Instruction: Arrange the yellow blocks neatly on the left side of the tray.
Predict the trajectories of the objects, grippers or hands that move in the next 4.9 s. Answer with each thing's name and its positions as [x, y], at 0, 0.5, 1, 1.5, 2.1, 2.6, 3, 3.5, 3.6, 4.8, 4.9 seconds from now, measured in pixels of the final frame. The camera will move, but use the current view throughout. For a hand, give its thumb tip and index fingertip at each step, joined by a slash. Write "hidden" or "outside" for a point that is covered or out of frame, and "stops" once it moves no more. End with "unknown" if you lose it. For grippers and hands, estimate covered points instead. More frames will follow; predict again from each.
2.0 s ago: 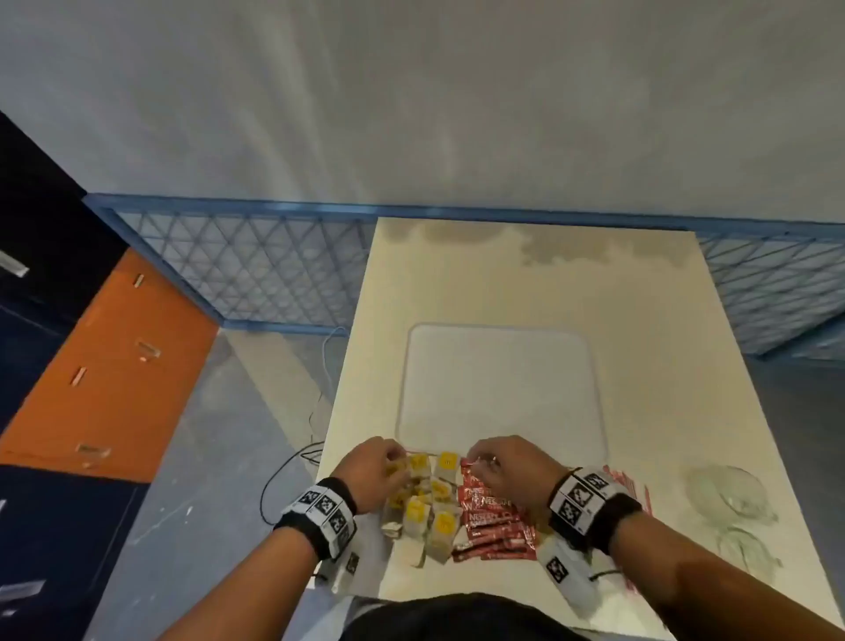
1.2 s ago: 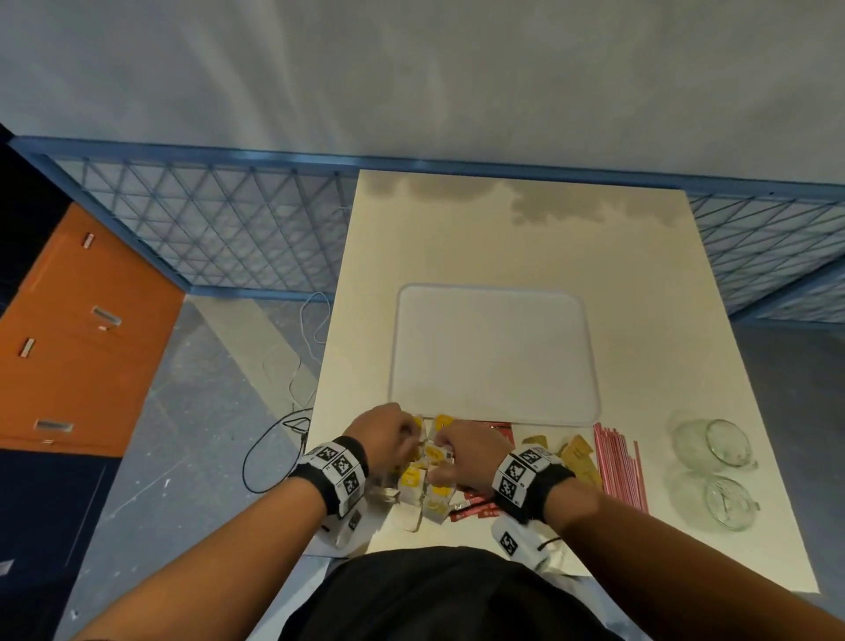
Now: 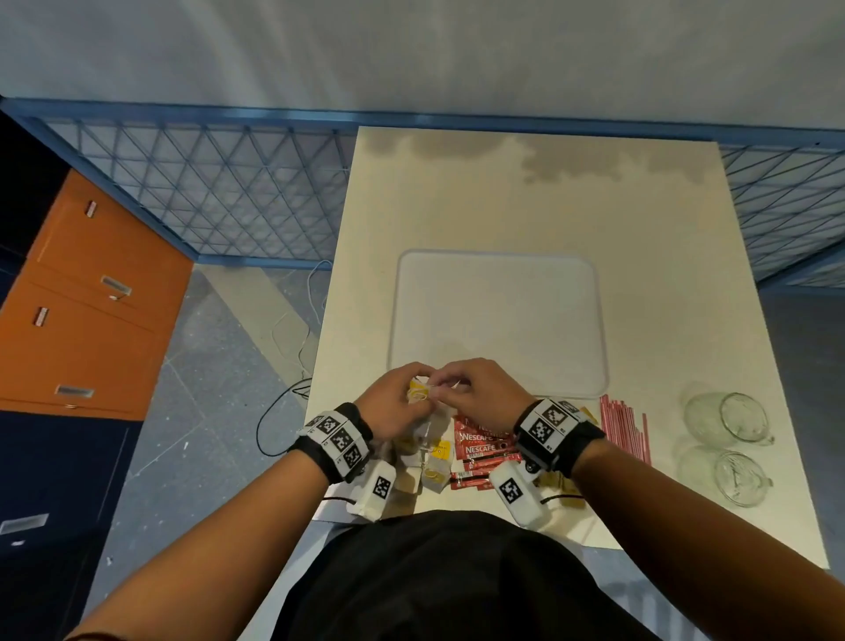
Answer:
yellow-tagged tea bag: hidden [445, 391] [449, 378] [453, 375] [438, 345] [434, 286] [419, 261] [409, 255] [411, 254] [408, 241] [408, 241]
yellow-tagged tea bag: hidden hidden hidden hidden hidden [404, 291] [403, 284] [406, 276] [408, 276] [435, 252] [434, 251]
left hand: [437, 399]/[440, 381] [422, 382]/[424, 369] [424, 383]/[424, 362] [414, 356]/[415, 335] [418, 356]/[421, 334] [397, 298]/[398, 292] [394, 292]/[393, 291] [393, 285]/[395, 282] [395, 285]/[395, 281] [400, 296]/[408, 281] [402, 293]/[409, 281]
right hand: [434, 389]/[430, 388] [442, 395]/[448, 384] [456, 375]/[454, 376] [456, 373]/[451, 380] [443, 344]/[441, 344] [440, 293]/[440, 291] [425, 266]/[426, 274] [415, 258]/[422, 263] [412, 256]/[421, 260] [437, 260]/[435, 266] [435, 259]/[435, 265]

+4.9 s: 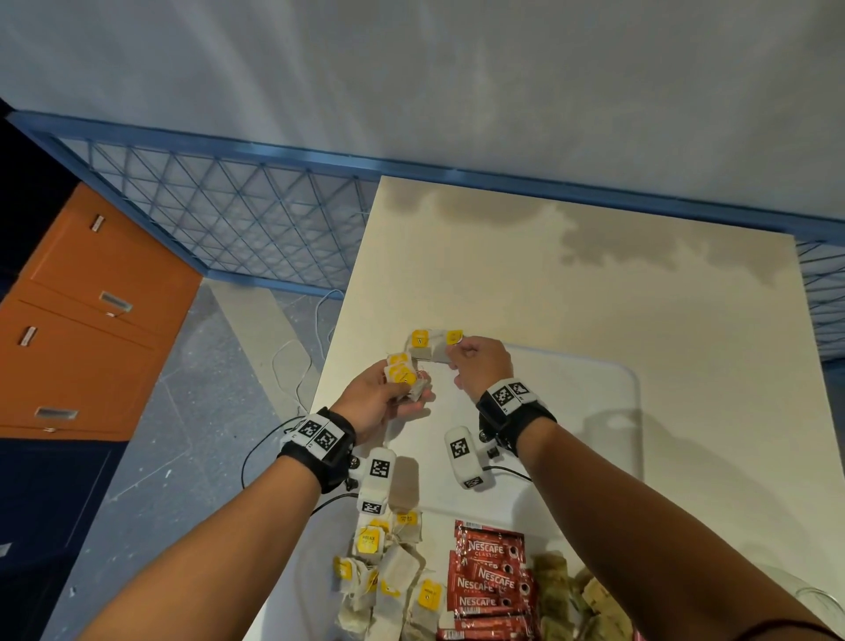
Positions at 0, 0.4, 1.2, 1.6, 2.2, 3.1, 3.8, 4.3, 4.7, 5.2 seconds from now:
yellow-tagged tea bag: hidden hidden [449, 354] [461, 347] [462, 343] hidden [465, 341] stops
yellow-tagged tea bag: hidden hidden hidden [421, 387] [419, 380] [429, 357] [434, 355] stops
yellow-tagged tea bag: hidden hidden hidden [409, 365] [403, 363] [384, 359] [393, 363] [416, 362] [417, 355] [415, 354]
left hand: [406, 390]/[415, 373] [405, 381]/[414, 374] [418, 357]/[426, 371] [412, 378]/[428, 374] [418, 377]/[430, 372] [384, 364]/[390, 373] [388, 365]/[396, 364] [412, 371]/[412, 361] [417, 374]/[420, 366] [413, 390]/[418, 381]
right hand: [449, 348]/[449, 353] [442, 341]/[460, 352] [459, 358]/[453, 363] [468, 347]/[472, 358] [461, 343]/[470, 340] [429, 353]/[432, 355] [412, 353]/[418, 353] [442, 359]/[444, 367] [439, 361]/[445, 369] [433, 382]/[438, 380]

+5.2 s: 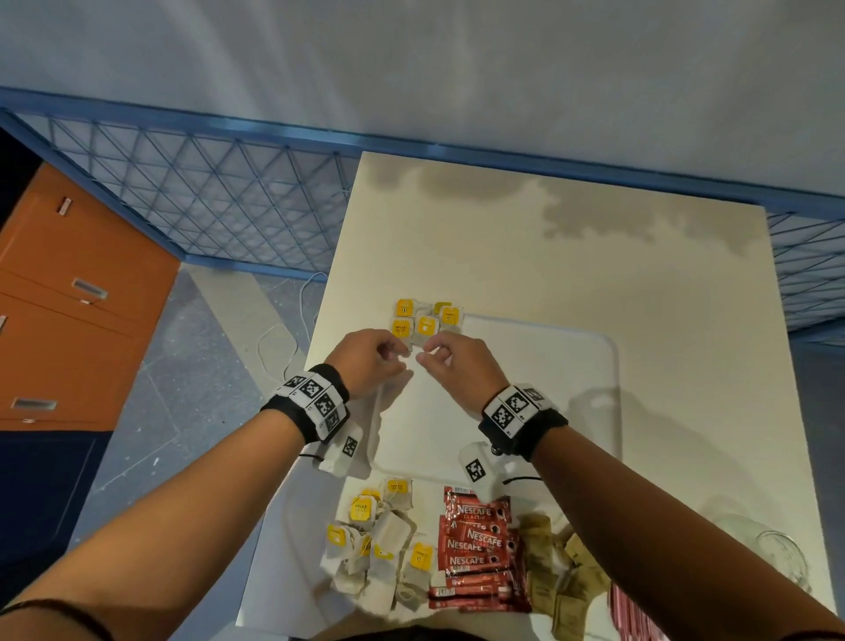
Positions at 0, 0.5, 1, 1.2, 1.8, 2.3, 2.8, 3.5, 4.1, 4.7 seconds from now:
yellow-tagged tea bag: hidden hidden hidden hidden [415, 556] [443, 548] [453, 531] [456, 501] [435, 497] [442, 481]
left hand: [400, 365]/[405, 356] [391, 535]/[398, 492] [381, 622]/[406, 527] [384, 599]/[403, 532] [395, 544]/[407, 523] [405, 535]/[414, 497] [410, 522]/[414, 508] [416, 494]/[414, 461] [418, 496]/[413, 479] [411, 496]/[422, 472]
right hand: [419, 355]/[425, 354] [421, 505]/[423, 487] [403, 623]/[417, 540] [403, 609]/[413, 538] [411, 564]/[421, 548] [431, 551]/[448, 553] [443, 538]/[447, 529] [450, 501]/[446, 499] [423, 501]/[420, 494] [444, 474]/[453, 476]

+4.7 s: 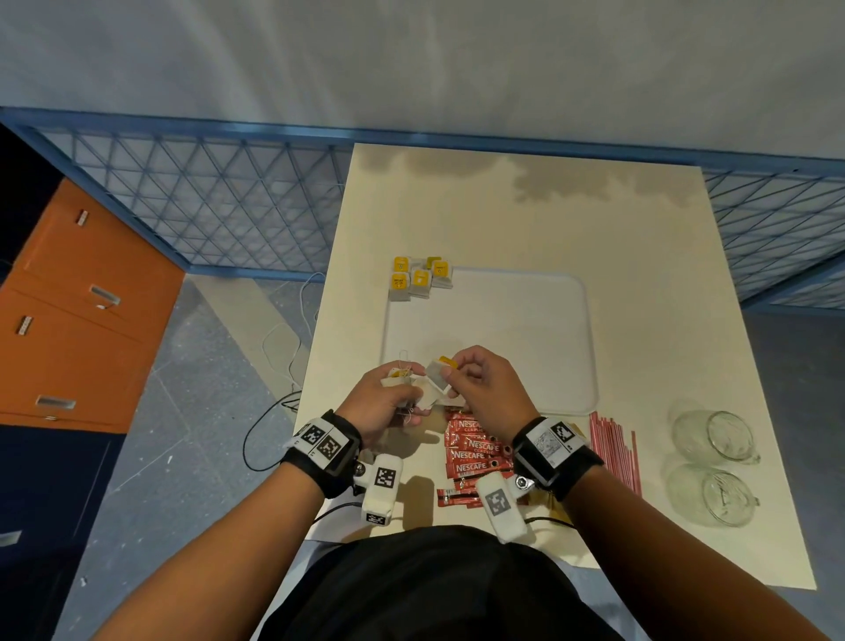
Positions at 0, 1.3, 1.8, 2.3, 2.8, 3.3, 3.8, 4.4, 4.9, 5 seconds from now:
yellow-tagged tea bag: [442, 370] [439, 369] [462, 323] [442, 290] [438, 283] stops
yellow-tagged tea bag: hidden hidden [420, 340] [412, 306] [409, 309] [410, 306] [416, 298] [401, 291] [403, 297] [403, 298]
left hand: [418, 396]/[425, 376] [431, 368]/[431, 372] [412, 339]/[415, 329] [404, 314]/[403, 298] [400, 317]/[398, 300] [399, 310]/[399, 304] [402, 324]/[401, 311] [397, 308]/[395, 317] stops
right hand: [443, 367]/[451, 371] [441, 370]/[446, 368] [460, 316]/[460, 320] [445, 289]/[446, 289] [439, 283]/[450, 285] [404, 325]/[407, 302] [418, 302]/[413, 309] [411, 295]/[404, 296] [408, 303]/[405, 308] [406, 308]/[402, 309]

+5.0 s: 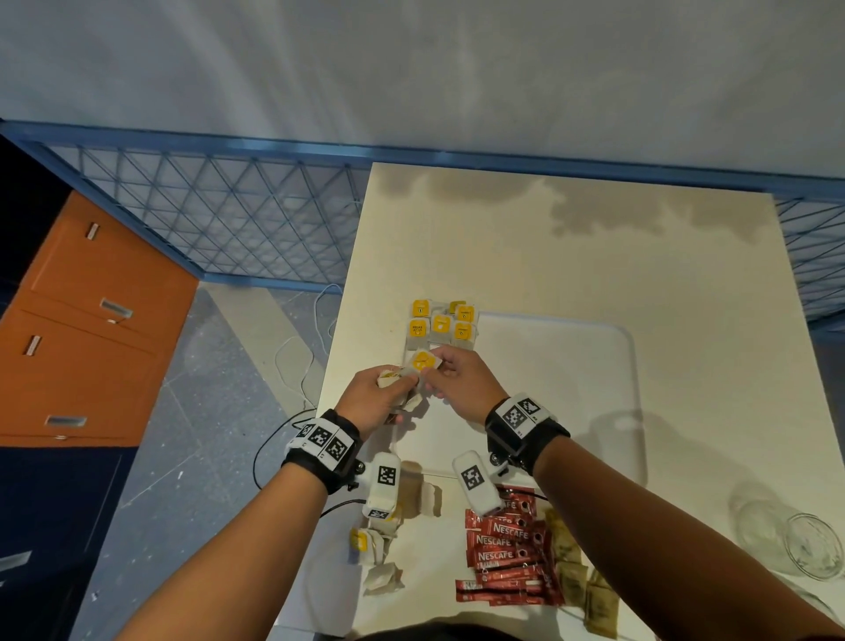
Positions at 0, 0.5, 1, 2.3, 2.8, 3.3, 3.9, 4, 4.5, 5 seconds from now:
yellow-tagged tea bag: hidden [399, 384] [409, 377] [435, 345] stops
yellow-tagged tea bag: hidden hidden hidden hidden hidden [427, 380] [437, 379] [439, 377] [466, 360] [460, 349]
left hand: [414, 374]/[412, 386] [390, 374]/[394, 369] [395, 374]/[399, 364] [402, 387]/[415, 357] [410, 360]/[426, 365] [416, 360]/[435, 360] [430, 395]/[432, 366] [430, 397]/[428, 366] [420, 383]/[421, 362] [426, 383]/[423, 376]
right hand: [425, 368]/[421, 367] [421, 351]/[421, 355] [426, 380]/[407, 359] [439, 337]/[438, 336] [423, 372]/[407, 364] [423, 386]/[423, 378] [440, 384]/[434, 370] [436, 375]/[437, 370] [467, 359]/[459, 345] [462, 348]/[457, 344]

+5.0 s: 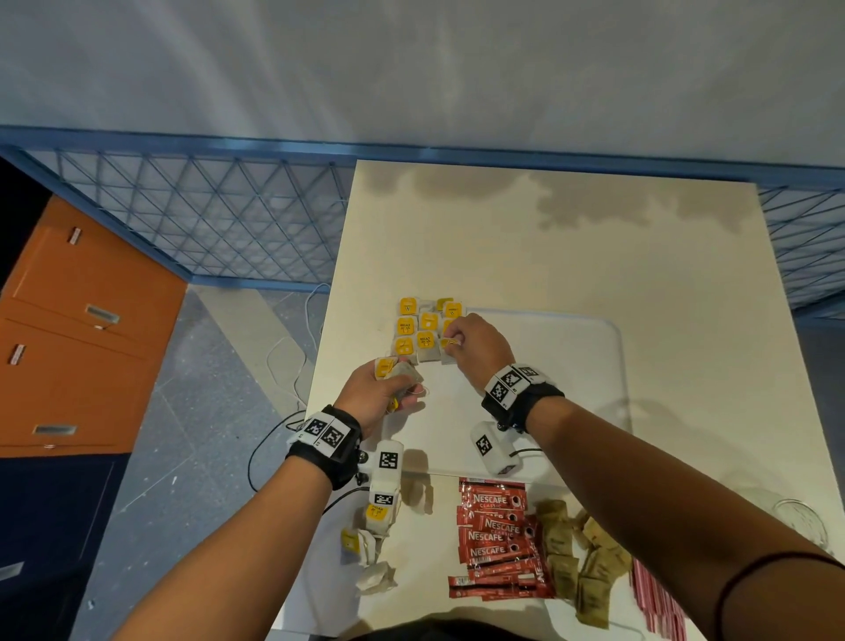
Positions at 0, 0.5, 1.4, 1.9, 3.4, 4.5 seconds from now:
yellow-tagged tea bag: hidden hidden [426, 395] [442, 384] [448, 362] [449, 361]
left hand: [414, 381]/[412, 374] [408, 378]/[412, 365] [409, 375]/[428, 373] [429, 395]/[427, 390] [410, 397]/[418, 385] [425, 393]/[422, 400]
right hand: [450, 345]/[446, 341] [442, 341]/[449, 334] [427, 400]/[430, 393] [443, 390]/[448, 382] [453, 361]/[460, 365] [441, 389]/[433, 388]

